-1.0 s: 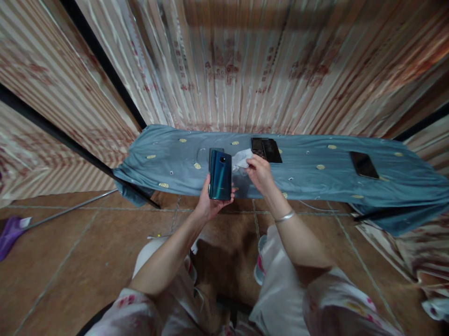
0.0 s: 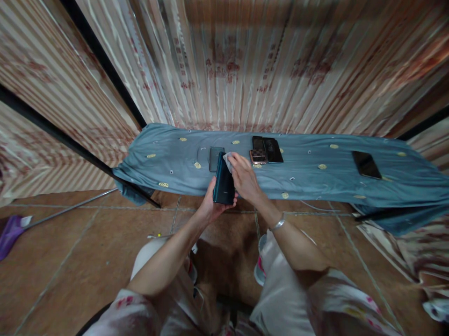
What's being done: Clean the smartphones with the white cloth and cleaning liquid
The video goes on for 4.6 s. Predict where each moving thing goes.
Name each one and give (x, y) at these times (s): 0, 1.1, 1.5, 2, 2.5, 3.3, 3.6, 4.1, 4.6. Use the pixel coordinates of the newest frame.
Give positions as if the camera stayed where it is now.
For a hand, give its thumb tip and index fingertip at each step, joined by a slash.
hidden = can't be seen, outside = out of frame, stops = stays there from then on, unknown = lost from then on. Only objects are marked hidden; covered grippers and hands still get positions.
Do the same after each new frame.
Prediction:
teal smartphone: (224, 179) (221, 183) (228, 184) (229, 175) (205, 175) (216, 183) (207, 181) (215, 181) (229, 184)
white cloth: (229, 162) (220, 167) (231, 163) (237, 164) (210, 176) (217, 167) (208, 172) (211, 171) (231, 160)
left hand: (215, 178)/(234, 186) (216, 181)/(225, 182) (224, 181)/(234, 185) (221, 176)/(235, 176) (197, 178)/(211, 175) (208, 185)/(218, 180) (201, 183)/(209, 176) (212, 183)/(217, 190) (230, 184)/(231, 199)
right hand: (234, 168)/(225, 157) (225, 178)/(215, 164) (234, 172)/(230, 155) (233, 169)/(232, 157) (214, 187)/(207, 175) (214, 181)/(212, 164) (205, 189)/(203, 171) (209, 189)/(209, 165) (231, 172)/(233, 151)

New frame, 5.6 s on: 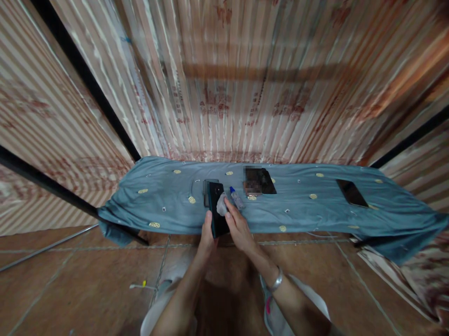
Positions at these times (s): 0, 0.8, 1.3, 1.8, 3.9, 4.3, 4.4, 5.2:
teal smartphone: (218, 209) (215, 211) (219, 214) (223, 217) (216, 212) (218, 208) (218, 208) (201, 207)
white cloth: (223, 204) (217, 220) (229, 204) (220, 210) (223, 213) (223, 210) (224, 211) (213, 224)
right hand: (226, 213)/(223, 198) (212, 241)/(215, 213) (227, 217)/(231, 195) (216, 235)/(216, 211) (221, 227)/(222, 207) (222, 226)/(221, 205) (223, 225)/(221, 204) (210, 252)/(211, 221)

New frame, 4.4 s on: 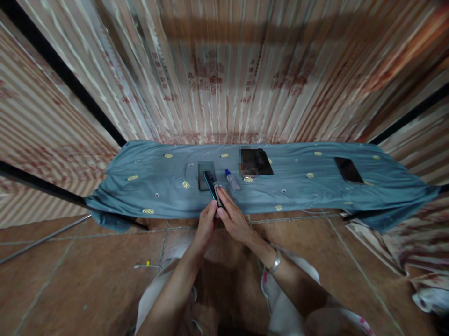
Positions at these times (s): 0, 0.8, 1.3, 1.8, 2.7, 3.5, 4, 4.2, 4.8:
teal smartphone: (213, 192) (195, 192) (207, 195) (214, 199) (216, 199) (223, 205) (229, 209) (229, 204) (217, 197)
white cloth: (218, 194) (207, 208) (215, 201) (215, 202) (221, 197) (224, 193) (230, 188) (234, 187) (224, 197)
left hand: (215, 200)/(222, 199) (189, 194)/(207, 194) (200, 198)/(215, 193) (205, 201)/(218, 196) (207, 201)/(220, 195) unknown
right hand: (218, 209)/(215, 188) (206, 236)/(204, 206) (213, 220)/(213, 195) (210, 228)/(210, 197) (218, 215)/(219, 191) (221, 211)/(222, 186) (229, 200)/(230, 179) (233, 197)/(235, 178) (221, 212)/(222, 190)

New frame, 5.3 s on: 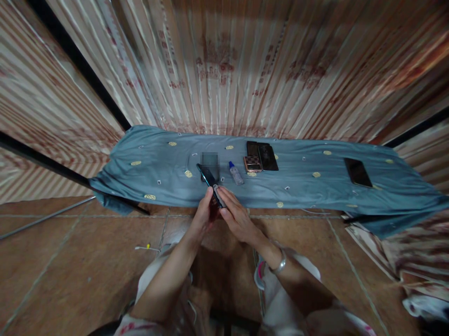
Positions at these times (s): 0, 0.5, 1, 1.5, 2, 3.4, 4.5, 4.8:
teal smartphone: (210, 185) (208, 182) (211, 184) (207, 185) (213, 185) (232, 193) (240, 206) (236, 200)
white cloth: (217, 194) (221, 199) (218, 198) (222, 194) (219, 200) (241, 192) (251, 189) (245, 193)
left hand: (211, 186)/(223, 189) (213, 187)/(219, 194) (208, 184)/(222, 190) (200, 184)/(216, 187) (212, 186)/(222, 195) (237, 204)/(229, 197) (240, 211)/(240, 209) (236, 204)/(241, 207)
right hand: (220, 211)/(215, 189) (225, 203)/(218, 195) (223, 207)/(214, 196) (225, 206)/(218, 196) (221, 210)/(212, 199) (239, 186)/(234, 185) (251, 179)/(244, 184) (244, 183)/(240, 190)

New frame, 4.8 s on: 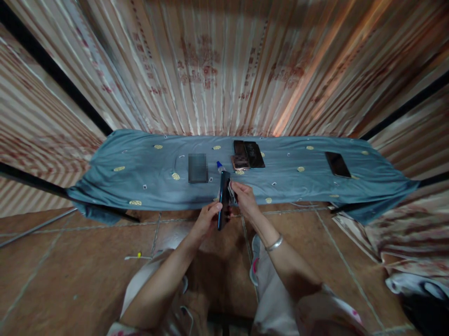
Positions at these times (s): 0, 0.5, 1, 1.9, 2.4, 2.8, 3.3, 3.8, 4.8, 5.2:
teal smartphone: (223, 200) (212, 193) (214, 198) (227, 209) (220, 245) (227, 260) (200, 242) (198, 216) (163, 221) (162, 215)
white cloth: (232, 192) (208, 173) (210, 190) (209, 221) (218, 269) (232, 289) (216, 285) (207, 253) (204, 245) (209, 215)
left hand: (222, 203)/(229, 206) (210, 194)/(218, 200) (217, 206)/(217, 199) (179, 217)/(195, 219) (183, 223)/(189, 261) unknown
right hand: (230, 182)/(227, 190) (216, 192)/(214, 200) (210, 200)/(208, 201) (236, 192)/(214, 205) (226, 217)/(204, 247) (230, 223)/(200, 271) (226, 220)/(188, 279) (221, 209)/(187, 242) (194, 215)/(188, 234) (211, 212)/(209, 208)

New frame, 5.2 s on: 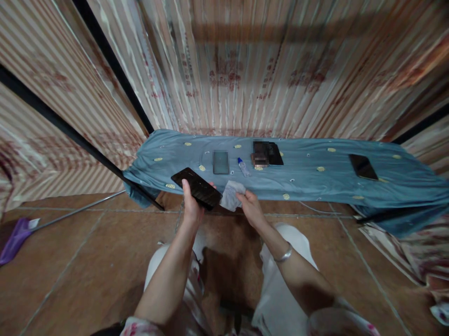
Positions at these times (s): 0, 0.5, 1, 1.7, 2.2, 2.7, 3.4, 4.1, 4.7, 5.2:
teal smartphone: (196, 189) (204, 189) (211, 189) (218, 195) (231, 212) (228, 210) (228, 207) (211, 191) (209, 187) (226, 196)
white cloth: (232, 195) (223, 204) (222, 209) (220, 206) (227, 191) (222, 192) (229, 188) (214, 207) (225, 194) (236, 188)
left hand: (183, 178)/(204, 179) (193, 180)/(214, 183) (197, 182)/(221, 183) (204, 181)/(227, 190) (223, 195)/(229, 190) (224, 197)/(227, 192) (219, 190)/(231, 188) (194, 182)/(222, 187) (194, 177)/(218, 176) (216, 183)/(232, 183)
right hand: (235, 193)/(233, 190) (224, 209)/(217, 196) (222, 211)/(218, 218) (226, 214)/(215, 201) (233, 201)/(223, 187) (228, 208)/(215, 196) (234, 200)/(227, 184) (219, 222)/(207, 209) (228, 209)/(223, 192) (238, 199)/(234, 184)

